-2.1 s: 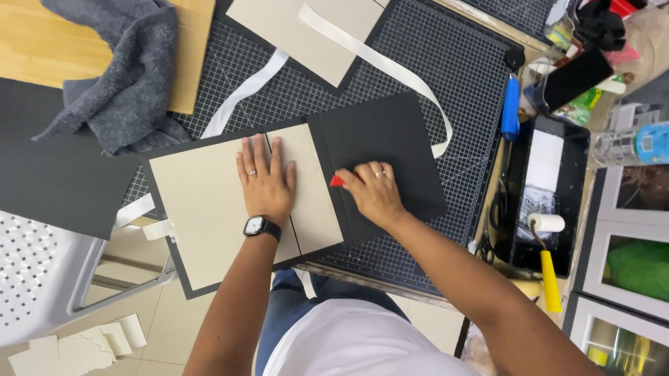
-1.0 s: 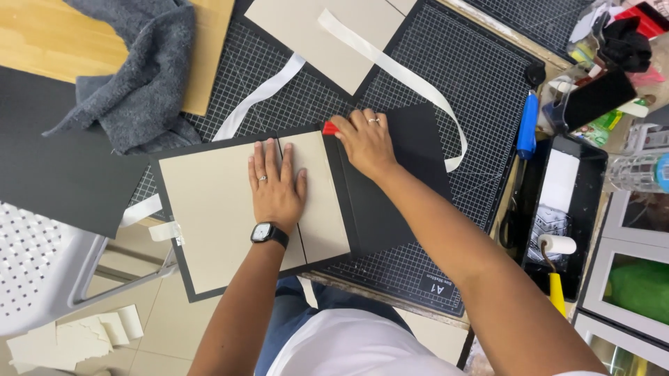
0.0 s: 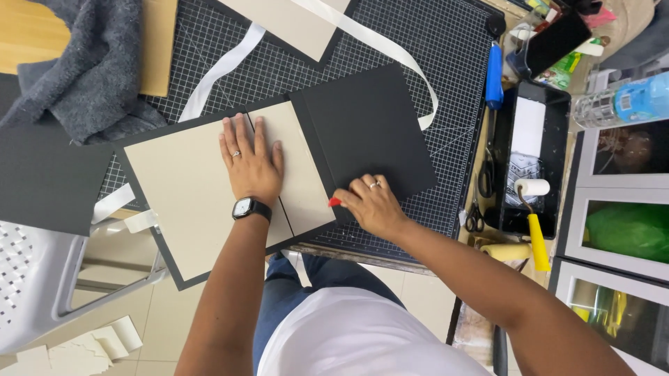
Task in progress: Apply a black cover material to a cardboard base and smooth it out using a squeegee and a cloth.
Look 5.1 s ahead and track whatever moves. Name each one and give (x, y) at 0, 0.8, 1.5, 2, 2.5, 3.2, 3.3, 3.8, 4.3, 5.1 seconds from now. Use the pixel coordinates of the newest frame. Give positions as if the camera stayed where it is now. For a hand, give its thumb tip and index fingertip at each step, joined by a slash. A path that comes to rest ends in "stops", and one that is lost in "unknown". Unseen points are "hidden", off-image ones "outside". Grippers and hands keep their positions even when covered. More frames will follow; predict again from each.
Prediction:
red squeegee: (336, 202) (366, 187) (369, 178) (365, 181) (361, 178) (360, 182) (359, 183) (373, 178) (404, 228) (347, 250)
gray cloth: (89, 75) (89, 75) (52, 8) (201, 97) (258, 157) (281, 242) (281, 246) (342, 268) (359, 248) outside
cardboard base with black cover: (285, 170) (285, 170) (285, 170) (285, 170) (297, 166) (297, 180) stops
left hand: (280, 144)/(259, 119) (279, 144)/(265, 121) (38, 42)/(11, 49) (212, 92)/(193, 66) (302, 130)/(302, 102) (336, 228)/(344, 221) (341, 233)/(347, 228) (347, 251)/(352, 229) (351, 246)/(371, 198) outside
right hand: (342, 203)/(336, 193) (358, 194)/(364, 176) (364, 184)/(369, 167) (356, 188)/(364, 169) (354, 183)/(365, 166) (352, 190)/(364, 174) (352, 190)/(363, 175) (364, 183)/(373, 168) (412, 215)/(404, 194) (339, 253)/(338, 235)

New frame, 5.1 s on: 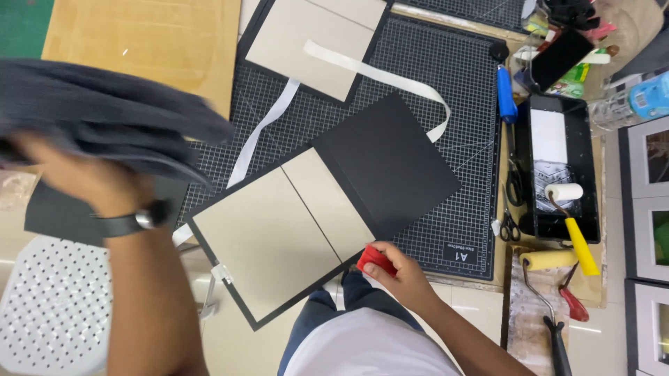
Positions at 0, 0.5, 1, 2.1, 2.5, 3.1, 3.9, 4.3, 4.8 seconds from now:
red squeegee: (375, 262) (393, 226) (399, 198) (359, 224) (319, 167) (306, 144) (338, 188) (365, 230) (399, 197)
gray cloth: (104, 113) (99, 137) stops
cardboard base with black cover: (327, 205) (327, 205) (315, 204) stops
left hand: (18, 136)/(40, 112) (254, 192)/(224, 167) (381, 290)/(384, 249) (296, 179)/(273, 160) (293, 180)/(271, 161) (294, 180)/(272, 160) (297, 177)/(274, 157) stops
right hand: (368, 265)/(366, 249) (387, 234)/(392, 214) (394, 204)/(403, 188) (367, 224)/(356, 213) (327, 168)/(320, 158) (312, 144)/(306, 134) (346, 189)/(337, 179) (372, 228)/(363, 218) (396, 204)/(403, 193)

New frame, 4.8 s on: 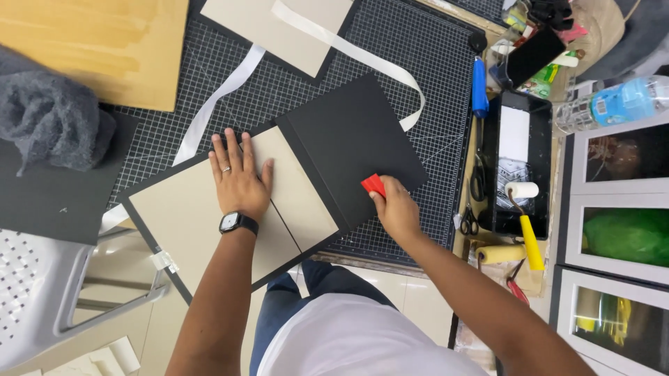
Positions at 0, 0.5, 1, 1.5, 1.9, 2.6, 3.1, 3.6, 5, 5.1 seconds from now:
red squeegee: (373, 186) (349, 204) (338, 193) (329, 178) (316, 166) (301, 133) (291, 123) (284, 117) (294, 131) (287, 116)
right hand: (369, 193)/(377, 182) (349, 212)/(360, 209) (337, 206)/(347, 202) (327, 190)/(337, 186) (316, 176)/(326, 172) (300, 145)/(310, 141) (291, 131)/(302, 124) (287, 128)/(296, 124) (297, 142)/(304, 138) (289, 127)/(295, 124)

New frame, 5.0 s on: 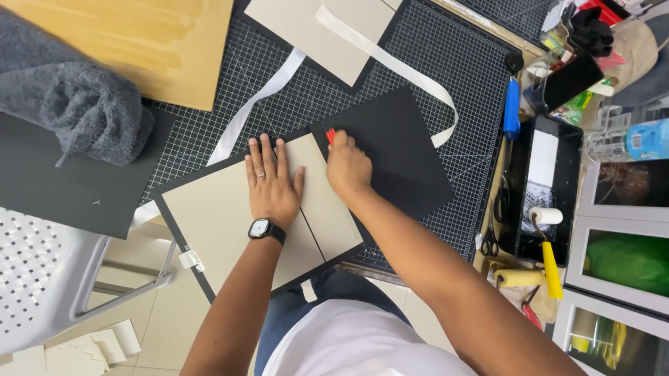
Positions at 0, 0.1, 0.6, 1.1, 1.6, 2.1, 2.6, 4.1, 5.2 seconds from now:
red squeegee: (330, 136) (324, 121) (366, 197) (380, 216) (455, 186) (415, 191) (427, 215) (399, 215) (384, 220)
left hand: (304, 168)/(281, 141) (304, 169)/(281, 142) (311, 163)/(288, 134) (314, 163)/(290, 136) (314, 161)/(289, 134) (319, 160)/(297, 129) (319, 160)/(296, 133) (309, 162)/(299, 140) (310, 163)/(298, 141)
right hand: (332, 147)/(339, 144) (325, 132)/(332, 129) (365, 207)/(373, 204) (379, 227)/(391, 216) (454, 194)/(464, 182) (421, 194)/(414, 180) (430, 215)/(420, 201) (405, 221)/(397, 209) (390, 225)/(381, 215)

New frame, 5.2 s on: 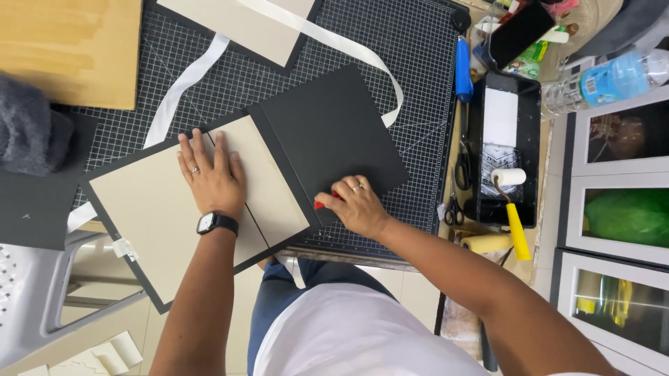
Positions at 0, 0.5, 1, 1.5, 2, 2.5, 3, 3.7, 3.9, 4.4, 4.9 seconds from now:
red squeegee: (322, 203) (330, 219) (280, 143) (261, 99) (332, 222) (296, 104) (355, 199) (335, 144) (365, 191) (344, 186) (355, 153)
right hand: (329, 207)/(318, 198) (337, 222)/(328, 211) (287, 146)/(280, 135) (265, 100)/(259, 84) (337, 221)/(329, 213) (300, 108)/(295, 93) (359, 195)/(350, 185) (341, 146)/(332, 132) (369, 188)/(357, 177) (350, 185)/(350, 168) (362, 152)/(369, 140)

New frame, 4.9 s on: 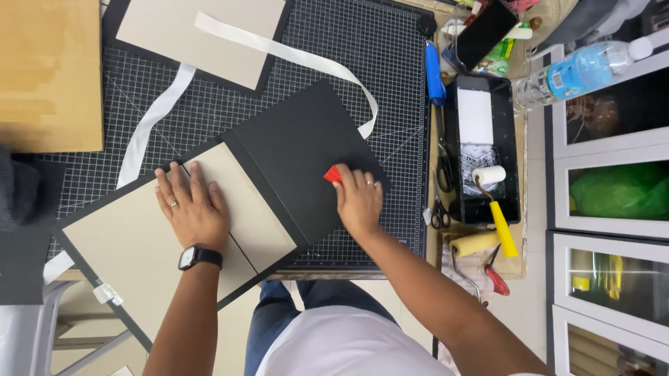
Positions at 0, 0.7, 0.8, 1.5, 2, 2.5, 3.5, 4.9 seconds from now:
red squeegee: (333, 174) (365, 143) (358, 157) (380, 145) (377, 158) (378, 180) (403, 168) (337, 165)
right hand: (340, 173)/(346, 160) (363, 156)/(371, 142) (358, 163)/(366, 148) (374, 154)/(387, 142) (371, 172)/(381, 164) (375, 189)/(386, 180) (396, 174)/(409, 164) (331, 177)/(341, 161)

